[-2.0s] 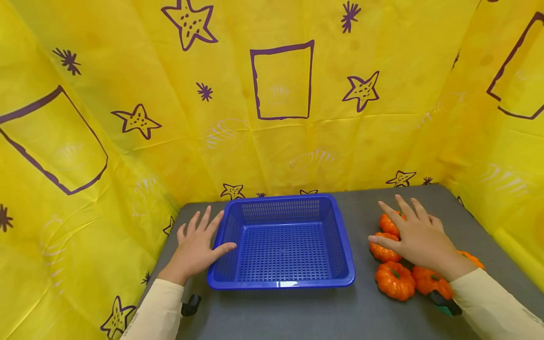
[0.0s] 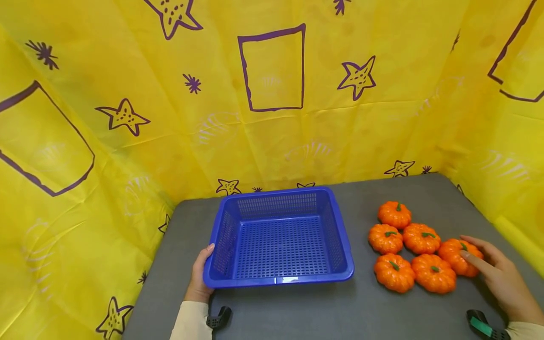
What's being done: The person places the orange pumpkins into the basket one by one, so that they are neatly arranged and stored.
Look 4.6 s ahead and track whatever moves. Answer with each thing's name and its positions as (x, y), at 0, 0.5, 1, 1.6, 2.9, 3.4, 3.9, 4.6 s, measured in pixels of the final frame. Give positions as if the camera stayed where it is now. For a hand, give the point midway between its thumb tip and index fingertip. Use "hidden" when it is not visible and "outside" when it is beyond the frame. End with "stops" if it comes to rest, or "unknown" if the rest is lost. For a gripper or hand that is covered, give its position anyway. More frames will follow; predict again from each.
small orange pumpkin: (460, 258) (462, 255) (461, 245) (453, 237) (380, 217) (340, 214) (312, 214) (283, 207)
right hand: (459, 246) (465, 242) (466, 234) (458, 225) (380, 206) (340, 203) (309, 205) (277, 198)

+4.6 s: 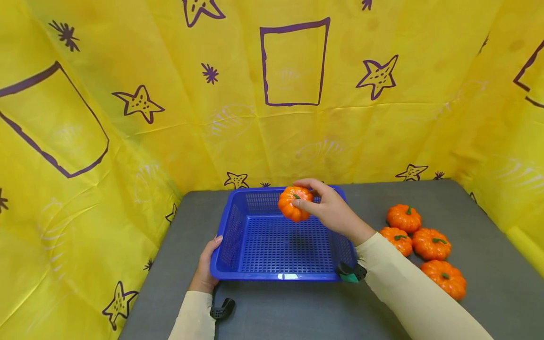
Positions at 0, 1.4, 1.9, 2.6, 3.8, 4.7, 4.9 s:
small orange pumpkin: (296, 203) (255, 210) (257, 221) stops
right hand: (289, 194) (247, 200) (249, 213) (250, 215) (266, 195) (292, 187) (302, 186)

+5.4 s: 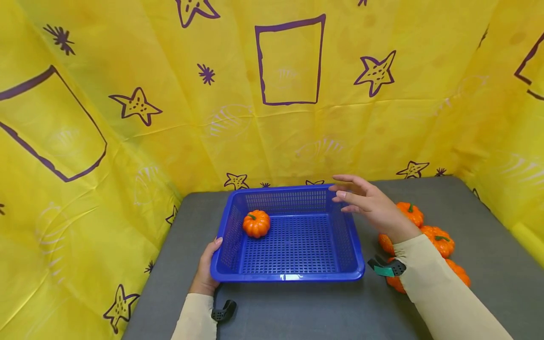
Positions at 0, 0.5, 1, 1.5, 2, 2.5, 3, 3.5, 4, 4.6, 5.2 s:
small orange pumpkin: (437, 242) (437, 242) (437, 242) (437, 242) (437, 242) (437, 242) (434, 241) (434, 240) (438, 237) (447, 230) (447, 223)
right hand: (333, 186) (362, 194) (398, 199) (434, 203) (464, 208) (457, 221) (438, 233) (435, 232) (441, 228) (453, 222) (454, 213)

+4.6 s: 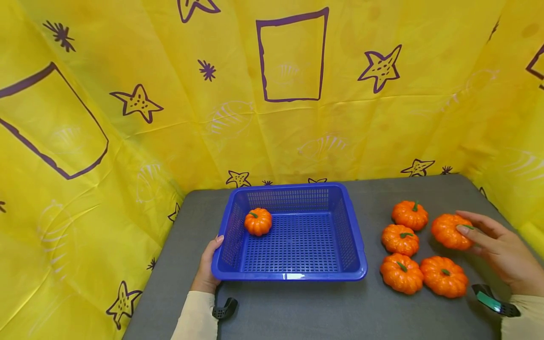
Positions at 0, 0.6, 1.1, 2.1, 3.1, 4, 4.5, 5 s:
small orange pumpkin: (453, 231) (452, 224) (439, 222) (410, 222) (359, 226) (318, 224) (297, 219) (284, 219)
right hand: (459, 222) (460, 213) (443, 213) (417, 214) (362, 216) (317, 214) (294, 210) (279, 209)

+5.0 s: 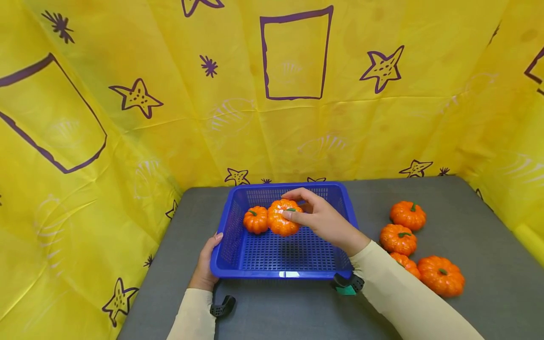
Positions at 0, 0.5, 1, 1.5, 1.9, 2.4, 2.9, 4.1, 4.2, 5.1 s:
small orange pumpkin: (285, 217) (271, 222) (259, 229) (255, 244) (255, 253) stops
right hand: (279, 207) (265, 212) (251, 221) (246, 236) (244, 248) (245, 250) (243, 243) (255, 223) (258, 221) (286, 216)

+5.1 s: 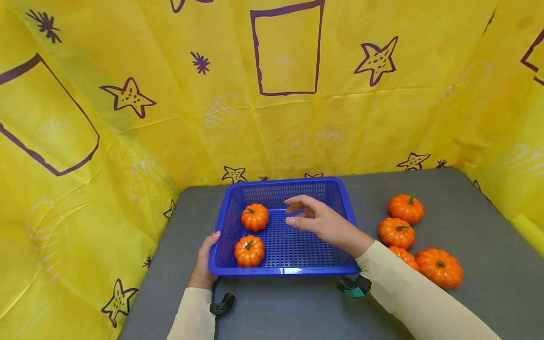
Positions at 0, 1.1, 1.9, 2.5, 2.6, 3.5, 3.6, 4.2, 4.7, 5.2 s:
right hand: (282, 213) (334, 203) (381, 199) (413, 206) (419, 208) (450, 226) (447, 229) (433, 245) (432, 254) (433, 252)

